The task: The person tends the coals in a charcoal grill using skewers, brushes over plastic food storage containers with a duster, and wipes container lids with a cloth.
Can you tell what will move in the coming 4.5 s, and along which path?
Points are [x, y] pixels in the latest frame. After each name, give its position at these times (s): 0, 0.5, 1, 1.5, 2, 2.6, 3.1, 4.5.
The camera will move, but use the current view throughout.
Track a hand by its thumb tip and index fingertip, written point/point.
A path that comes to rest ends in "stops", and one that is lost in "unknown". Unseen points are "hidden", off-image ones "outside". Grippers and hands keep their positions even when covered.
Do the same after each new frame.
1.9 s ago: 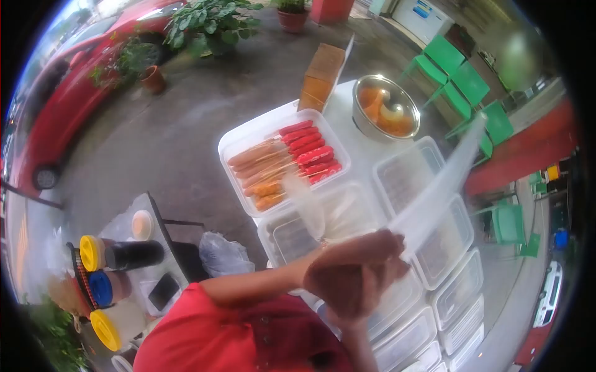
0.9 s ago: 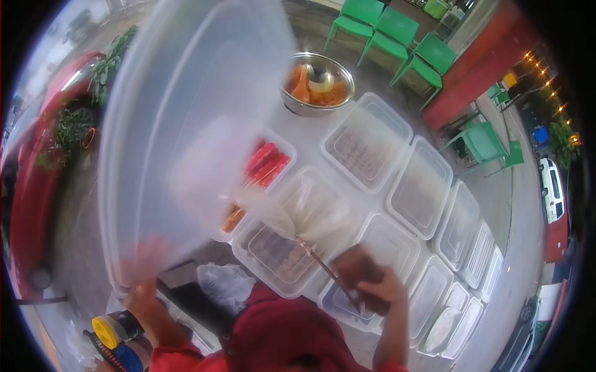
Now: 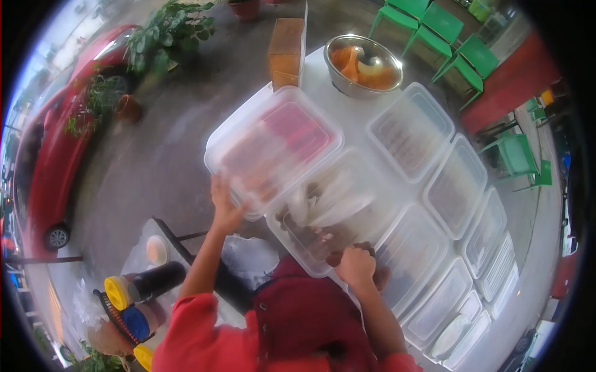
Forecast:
brown cleaning cloth: [365, 262] [431, 291] [388, 270] [351, 245] [343, 230] [257, 141] [268, 157] [258, 212]
plastic-strip duster with stick handle: [321, 228] [458, 233] [396, 212] [348, 190] [341, 179] [345, 176] stops
left hand: [244, 199]/[230, 175] [222, 169]/[213, 166] [220, 162]/[211, 158] [224, 169]/[218, 169] [219, 170]/[223, 169] [217, 169]/[216, 164] [216, 171]/[214, 167] [218, 171]/[222, 169]
right hand: [343, 264]/[351, 258] [431, 294]/[434, 274] [389, 276]/[389, 254] [349, 250]/[348, 228] [337, 225]/[345, 213] [243, 145]/[253, 127] [261, 146]/[263, 139] [259, 214]/[256, 210]

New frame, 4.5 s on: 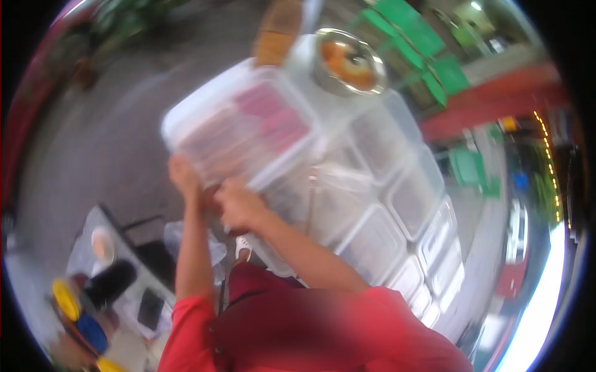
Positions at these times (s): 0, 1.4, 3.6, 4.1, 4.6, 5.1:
brown cleaning cloth: [228, 209] [413, 316] [375, 271] [414, 322] [388, 340] [418, 317]
translucent rectangular container lid: [416, 191] [416, 191] [404, 198] [385, 215] [392, 208] [399, 237]
left hand: [179, 155]/[184, 153] [333, 269]/[333, 256] [421, 294]/[427, 270] [382, 337]/[381, 299] [373, 347]/[386, 321] [387, 365]/[389, 328]
right hand: [230, 212]/[226, 206] [416, 320]/[414, 307] [371, 275]/[384, 258] [408, 330]/[440, 303] [380, 337]/[414, 320] [413, 317]/[434, 295]

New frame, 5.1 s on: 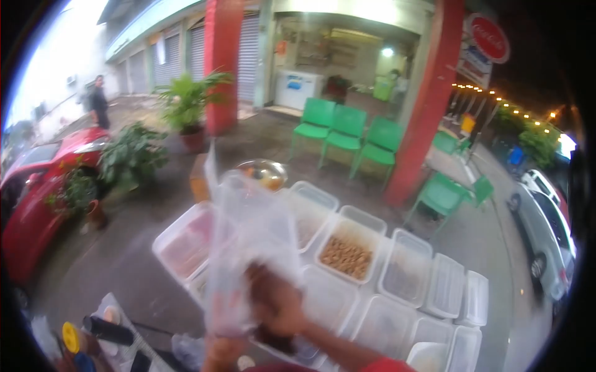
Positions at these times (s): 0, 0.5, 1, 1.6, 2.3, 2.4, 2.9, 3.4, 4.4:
brown cleaning cloth: [270, 302] [301, 268] [326, 244] [314, 266] [261, 306] [322, 276] [312, 263] [330, 291] [322, 313]
translucent rectangular container lid: [251, 256] [273, 262] [287, 263] [266, 273] [282, 259] [310, 280] [284, 247] [284, 253] [350, 235]
left hand: [247, 349]/[224, 299] [233, 333]/[231, 305] [253, 340]/[253, 307] [256, 351]/[260, 320] [263, 350]/[273, 330] [272, 368]/[286, 348] [259, 325]/[274, 292] [237, 264]/[244, 257] [319, 255]/[317, 253]
right hand: [260, 300]/[264, 274] [288, 270]/[292, 250] [315, 240]/[318, 222] [300, 266]/[313, 238] [267, 328]/[280, 298] [316, 285]/[332, 255] [307, 278]/[324, 261] [339, 290]/[347, 291] [323, 309]/[336, 309]

